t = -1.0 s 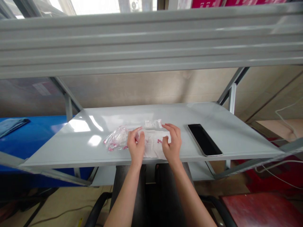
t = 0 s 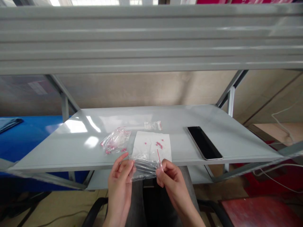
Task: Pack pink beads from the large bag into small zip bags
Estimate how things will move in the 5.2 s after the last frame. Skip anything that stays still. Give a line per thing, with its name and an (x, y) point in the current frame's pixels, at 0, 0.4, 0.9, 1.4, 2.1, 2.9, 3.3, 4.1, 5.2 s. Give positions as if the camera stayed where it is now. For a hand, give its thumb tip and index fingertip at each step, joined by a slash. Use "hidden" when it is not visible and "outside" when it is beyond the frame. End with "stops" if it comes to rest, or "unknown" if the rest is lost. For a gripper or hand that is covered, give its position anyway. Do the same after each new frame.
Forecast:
small clear zip bag: (145, 165) (148, 194) (153, 195) (154, 193) (154, 192) (155, 149) (154, 125) stops
left hand: (134, 162)/(127, 155) (150, 182)/(152, 176) (149, 182)/(147, 190) (147, 181)/(143, 193) (147, 185)/(151, 195) (142, 166)/(146, 162) (143, 170)/(148, 162) (148, 172)/(153, 162) (115, 147)/(112, 138)
right hand: (156, 169)/(161, 177) (158, 196)/(166, 196) (161, 201)/(169, 202) (161, 197)/(176, 199) (159, 180)/(155, 191) (170, 135)/(167, 137) (160, 119)/(162, 119) (147, 143)/(146, 146) (123, 148)/(113, 144)

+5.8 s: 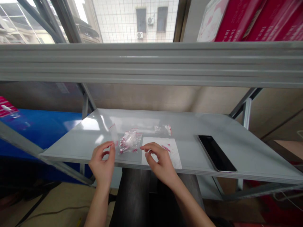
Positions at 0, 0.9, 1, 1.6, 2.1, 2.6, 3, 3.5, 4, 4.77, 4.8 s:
small clear zip bag: (113, 137) (167, 186) (168, 187) (167, 184) (166, 185) (170, 193) (165, 193) (163, 186) (158, 201) (152, 144) (153, 144)
left hand: (114, 146)/(115, 144) (150, 194)/(157, 191) (151, 197)/(155, 190) (174, 188)/(166, 202) (162, 192)/(162, 205) (173, 211)/(170, 177) (167, 200)/(169, 178) (169, 189)/(169, 178) (166, 199)/(168, 187) (158, 148)/(159, 140) (158, 149)/(159, 140)
right hand: (146, 154)/(139, 150) (176, 184)/(175, 192) (174, 185)/(174, 192) (161, 203)/(171, 204) (168, 195)/(173, 203) (174, 198)/(176, 201) (175, 194)/(176, 198) (166, 194)/(157, 190) (167, 194)/(161, 199) (177, 137)/(172, 136) (175, 137)/(171, 135)

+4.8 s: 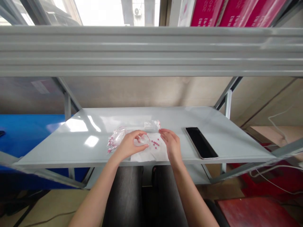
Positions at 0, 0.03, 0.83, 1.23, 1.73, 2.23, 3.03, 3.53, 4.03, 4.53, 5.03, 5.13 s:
small clear zip bag: (142, 141) (142, 140) (146, 141) (147, 140) (144, 139) (128, 153) (151, 174) (152, 172) (150, 177) (155, 187) (151, 184) (152, 186)
left hand: (147, 144)/(148, 136) (147, 144)/(148, 136) (148, 145)/(150, 138) (146, 145)/(149, 137) (144, 143)/(148, 136) (131, 155)/(138, 144) (147, 175)/(151, 179) (148, 175)/(153, 178) (153, 176)/(157, 189) (149, 176)/(146, 190) (152, 187)/(151, 188) (154, 187)/(151, 193)
right hand: (165, 132)/(161, 131) (164, 132)/(160, 130) (159, 133)/(156, 130) (159, 135)/(154, 131) (162, 135)/(158, 131) (153, 130)/(150, 130) (145, 131)/(146, 130) (155, 136)/(153, 138) (156, 174)/(159, 181) (158, 178)/(165, 186) (159, 182)/(166, 191) (157, 185)/(165, 193)

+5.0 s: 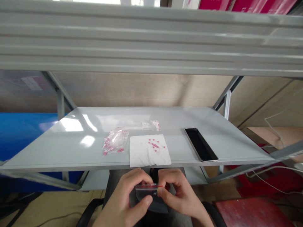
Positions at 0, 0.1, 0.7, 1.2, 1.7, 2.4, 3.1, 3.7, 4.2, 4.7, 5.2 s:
small clear zip bag: (149, 192) (151, 194) (152, 197) (143, 187) (150, 125) stops
small clear zip bag: hidden hidden hidden hidden (115, 140) (146, 156) (149, 179) (148, 182) (151, 196) (153, 188) (153, 192)
left hand: (150, 195)/(149, 196) (152, 194)/(149, 200) (144, 191)/(143, 203) (135, 177)/(137, 178) (114, 141)/(115, 140) (132, 168)/(137, 165) (133, 194)/(141, 190) (154, 189)/(147, 204) (151, 193)/(149, 206) (144, 193)/(143, 200) (154, 199)/(158, 179)
right hand: (157, 189)/(165, 198) (155, 192)/(164, 201) (157, 198)/(165, 209) (148, 178)/(146, 187) (156, 119)/(158, 119) (155, 146)/(150, 158) (159, 178)/(163, 181) (142, 206)/(153, 199) (148, 197)/(155, 202) (161, 192)/(164, 197) (161, 194)/(164, 199)

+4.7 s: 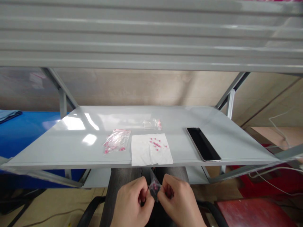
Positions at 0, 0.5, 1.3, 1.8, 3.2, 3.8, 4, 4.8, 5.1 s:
small clear zip bag: (154, 187) (154, 191) (145, 198) (143, 194) (144, 142) (148, 142) (149, 142) (152, 162) (155, 174)
left hand: (146, 192)/(145, 199) (155, 198)/(159, 178) (156, 215)/(159, 188) (147, 193)/(152, 174) (146, 147)/(149, 141) (146, 148)/(148, 143) (146, 148)/(148, 145) (155, 165)/(153, 149) (158, 177)/(151, 157)
right hand: (162, 191)/(166, 196) (162, 193)/(166, 198) (161, 194)/(152, 201) (166, 178)/(159, 172) (162, 132)/(156, 133) (161, 132)/(156, 133) (161, 132)/(156, 133) (158, 165)/(158, 152) (161, 169)/(162, 172)

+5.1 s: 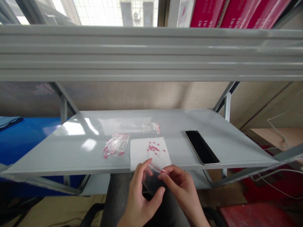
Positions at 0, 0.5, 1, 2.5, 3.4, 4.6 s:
small clear zip bag: (154, 178) (155, 189) (155, 191) (161, 121) (152, 128) (152, 128)
small clear zip bag: hidden hidden hidden (115, 145) (158, 180) (156, 206)
left hand: (157, 182)/(150, 161) (150, 183)/(149, 194) (152, 186)/(157, 180) (114, 148)/(113, 142) (148, 194)/(158, 193) (158, 200)/(153, 215)
right hand: (160, 174)/(161, 176) (161, 181)/(161, 186) (165, 179)/(164, 187) (162, 119)/(162, 120) (170, 177)/(169, 184) (152, 205)/(159, 208)

